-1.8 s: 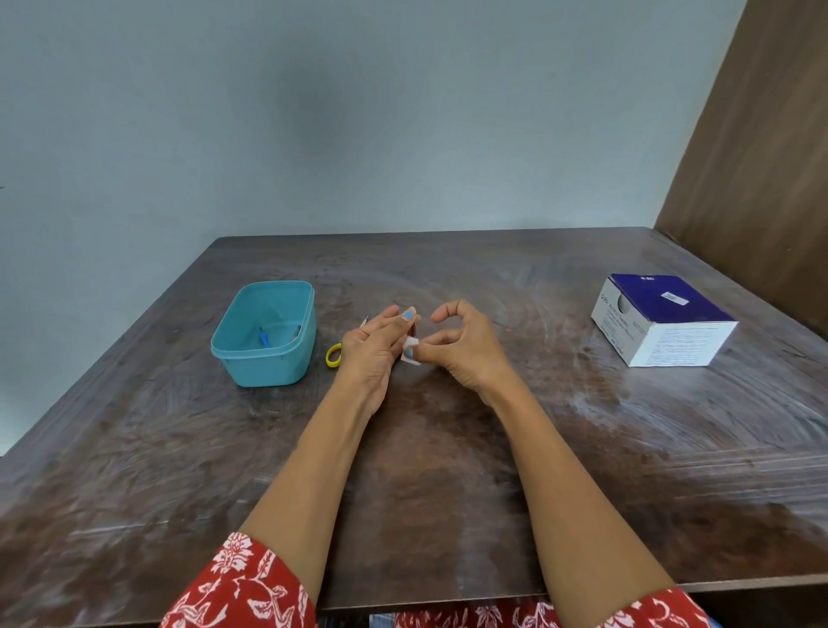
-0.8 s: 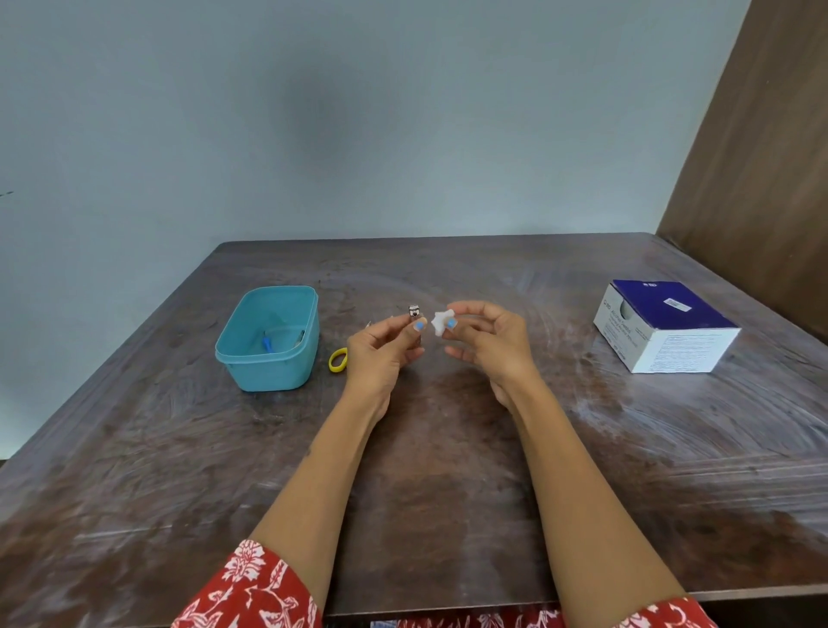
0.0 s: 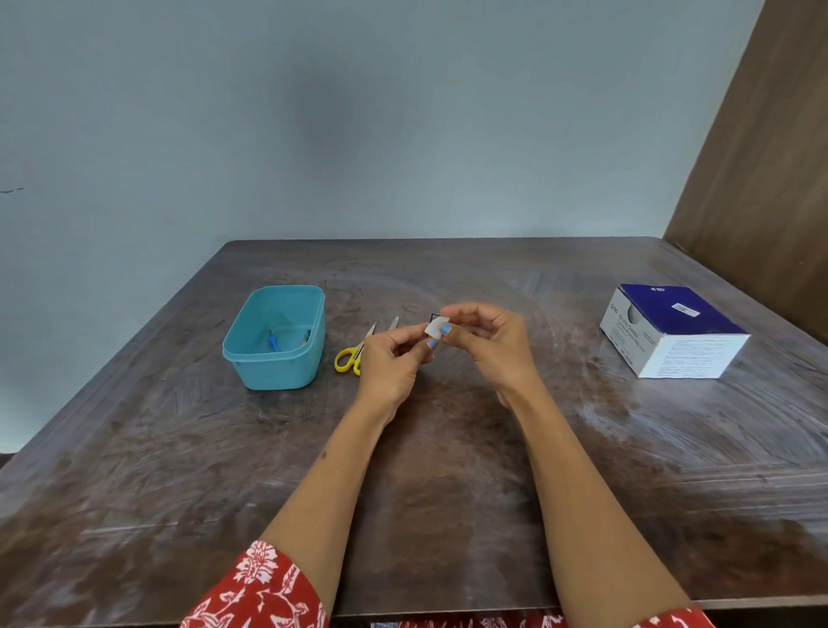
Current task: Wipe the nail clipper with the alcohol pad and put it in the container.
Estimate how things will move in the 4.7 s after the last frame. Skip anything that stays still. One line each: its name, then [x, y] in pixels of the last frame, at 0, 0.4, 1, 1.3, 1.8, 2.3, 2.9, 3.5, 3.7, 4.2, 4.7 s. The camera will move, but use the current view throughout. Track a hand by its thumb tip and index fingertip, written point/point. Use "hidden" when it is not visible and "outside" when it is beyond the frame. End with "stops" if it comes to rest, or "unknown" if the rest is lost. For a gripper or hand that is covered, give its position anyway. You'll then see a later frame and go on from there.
right hand: [440, 330]/[440, 314] [447, 320]/[453, 297] [442, 324]/[445, 308] [443, 325]/[447, 316] [445, 329]/[451, 312] [443, 326]/[461, 308] [451, 318]/[440, 311] [444, 327]/[444, 314] stops

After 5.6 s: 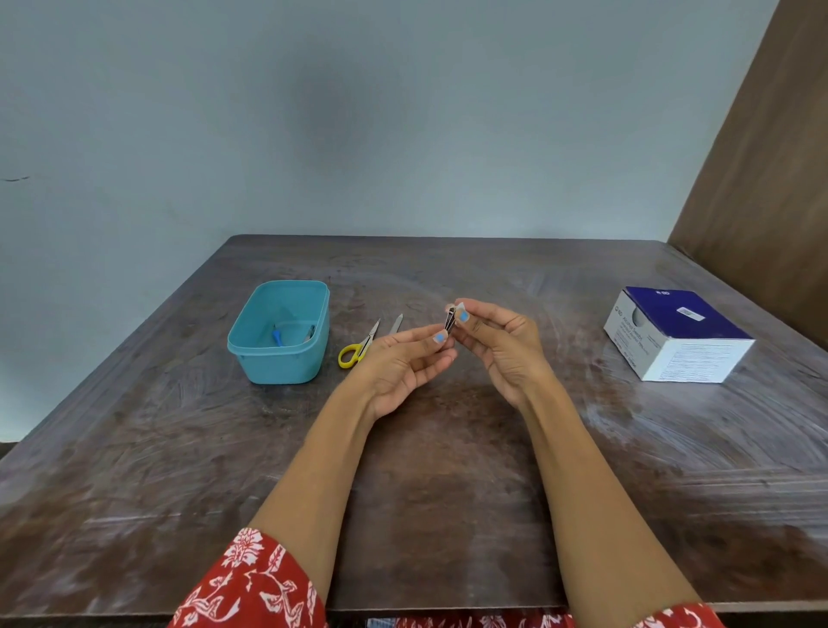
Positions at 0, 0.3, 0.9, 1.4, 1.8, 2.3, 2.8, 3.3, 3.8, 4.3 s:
white alcohol pad: [457, 311] [462, 306] [448, 313] [449, 311] [439, 319] stops

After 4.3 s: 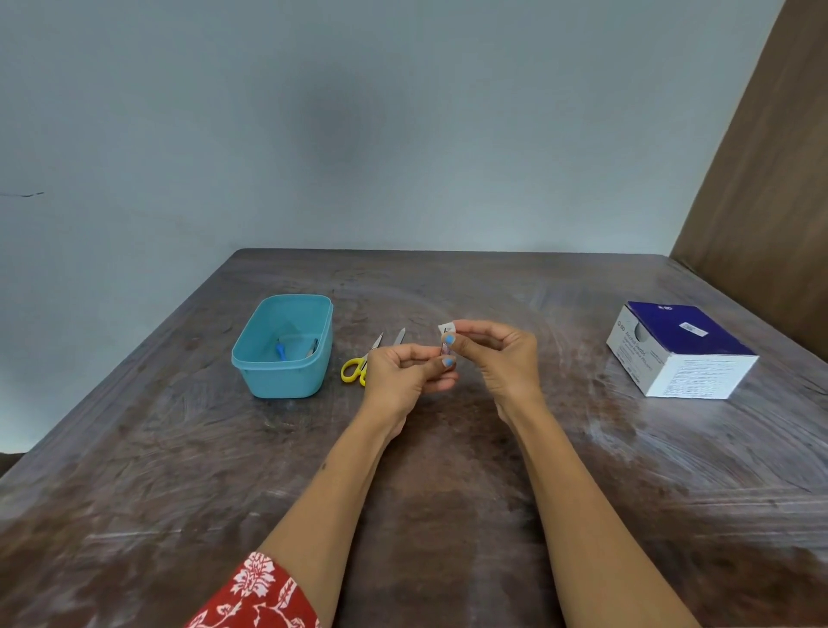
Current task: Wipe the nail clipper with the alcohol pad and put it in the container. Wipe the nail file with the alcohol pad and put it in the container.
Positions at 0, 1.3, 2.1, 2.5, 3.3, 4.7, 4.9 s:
small metal nail clipper: [448, 348] [453, 347] [296, 276] [297, 304] [299, 357] stops
blue-handled nail file: [399, 339] [399, 339] [399, 339] [399, 339] hidden [445, 334] [445, 336]
left hand: [450, 363]/[450, 355] [455, 366]/[453, 357] [288, 288]/[284, 292] [286, 328]/[275, 311] [396, 334]/[387, 326] [443, 354]/[449, 345] [446, 369]/[454, 353]
right hand: [444, 338]/[451, 326] [455, 331]/[463, 323] [468, 334]/[473, 326] [462, 335]/[464, 329] [462, 333]/[464, 327] [452, 334]/[446, 322] [450, 344]/[442, 332]

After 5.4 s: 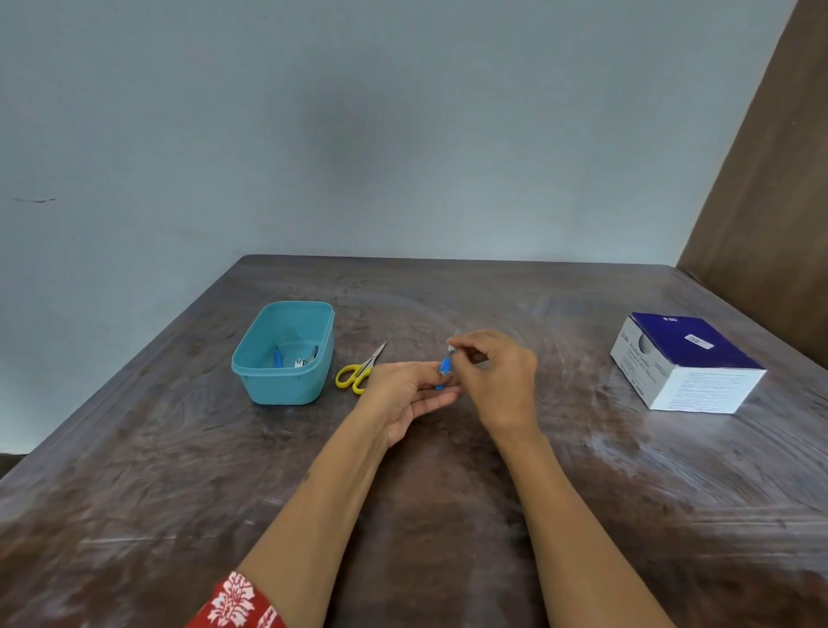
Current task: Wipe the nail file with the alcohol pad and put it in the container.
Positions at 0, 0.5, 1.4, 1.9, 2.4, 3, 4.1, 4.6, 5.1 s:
white alcohol pad: [450, 347] [450, 350] [449, 355] [448, 353] [452, 356] [449, 358] [440, 361] [435, 376] [438, 363]
blue-handled nail file: [448, 359] [450, 362] [450, 360] [452, 361] [457, 368] [453, 363] [438, 353] stops
left hand: [450, 381]/[455, 372] [449, 385]/[455, 375] [448, 380]/[455, 376] [447, 383]/[454, 378] [455, 393]/[458, 386] [451, 387]/[456, 383] [437, 383]/[446, 367] [431, 384]/[440, 366] [435, 363]/[441, 365]
right hand: [459, 350]/[451, 341] [466, 348]/[460, 339] [455, 357]/[447, 350] [453, 353]/[446, 347] [458, 356]/[453, 350] [458, 359]/[453, 354] [443, 362]/[452, 340] [437, 377]/[440, 356] [440, 365]/[443, 326]

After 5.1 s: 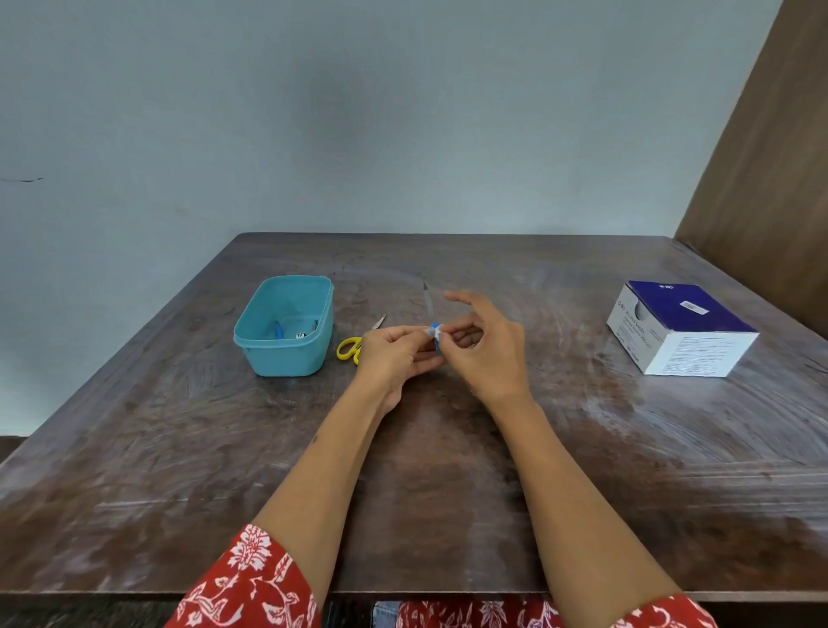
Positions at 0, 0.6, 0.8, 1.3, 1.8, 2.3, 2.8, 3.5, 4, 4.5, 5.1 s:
white alcohol pad: [437, 333] [435, 340] [434, 339] [438, 327] [443, 334] [437, 356] [441, 348] [460, 310] [464, 306] [460, 310] [442, 324]
blue-handled nail file: [432, 320] [427, 318] [426, 316] [429, 319] [431, 319] [432, 319] [433, 315] [453, 335] [459, 342] [455, 345] [446, 333]
left hand: [434, 333]/[440, 334] [434, 328]/[437, 331] [433, 328]/[434, 330] [433, 332]/[438, 334] [431, 334]/[435, 331] [430, 327]/[436, 324] [429, 327]/[436, 324] [452, 349]/[456, 347] [457, 355]/[460, 355] [455, 358]/[454, 357] [448, 361]/[452, 348]
right hand: [439, 335]/[442, 296] [435, 340]/[437, 305] [435, 340]/[439, 307] [438, 330]/[443, 297] [445, 334]/[448, 320] [440, 342]/[446, 323] [442, 337]/[447, 323] [467, 314]/[480, 294] [469, 311]/[482, 295] [461, 308]/[480, 289] [450, 326]/[449, 293]

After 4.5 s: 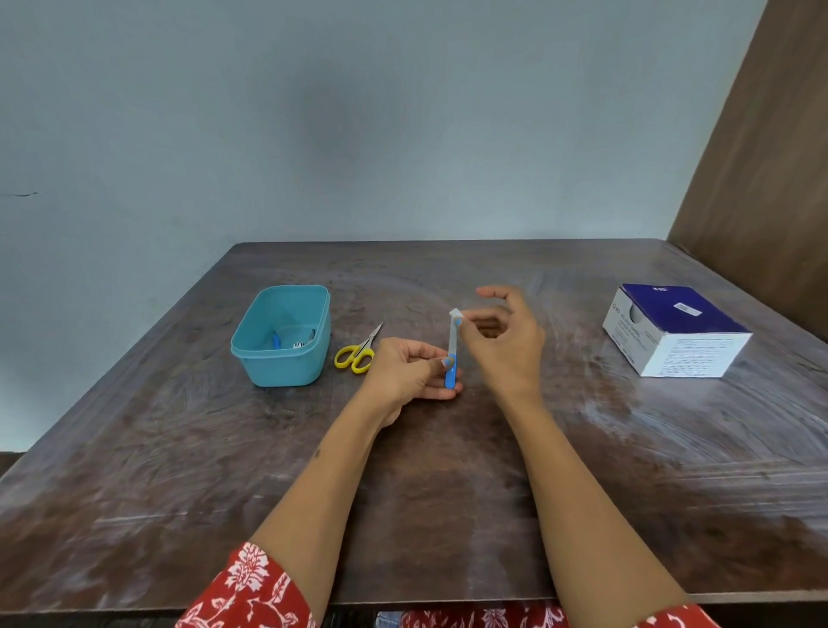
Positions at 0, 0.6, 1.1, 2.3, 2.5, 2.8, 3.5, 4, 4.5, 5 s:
white alcohol pad: [457, 316] [440, 331] [433, 343] [430, 350] [428, 351] [440, 334] [436, 355] [437, 355] [432, 342] [441, 341]
blue-handled nail file: [453, 351] [443, 340] [432, 324] [428, 323] [428, 324] [424, 324] [425, 320] [426, 321] [423, 321] [433, 322]
left hand: [452, 364]/[452, 363] [446, 368]/[449, 354] [428, 329]/[442, 335] [425, 332]/[436, 334] [430, 334]/[436, 335] [429, 332]/[433, 335] [427, 331]/[426, 328] [425, 334]/[428, 332] [423, 334]/[423, 330] [432, 333]/[433, 326]
right hand: [457, 314]/[476, 295] [447, 332]/[445, 300] [440, 349]/[433, 300] [434, 353]/[427, 300] [434, 356]/[423, 304] [442, 333]/[459, 296] [443, 340]/[451, 322] [444, 339]/[448, 325] [436, 350]/[434, 338] [435, 344]/[445, 334]

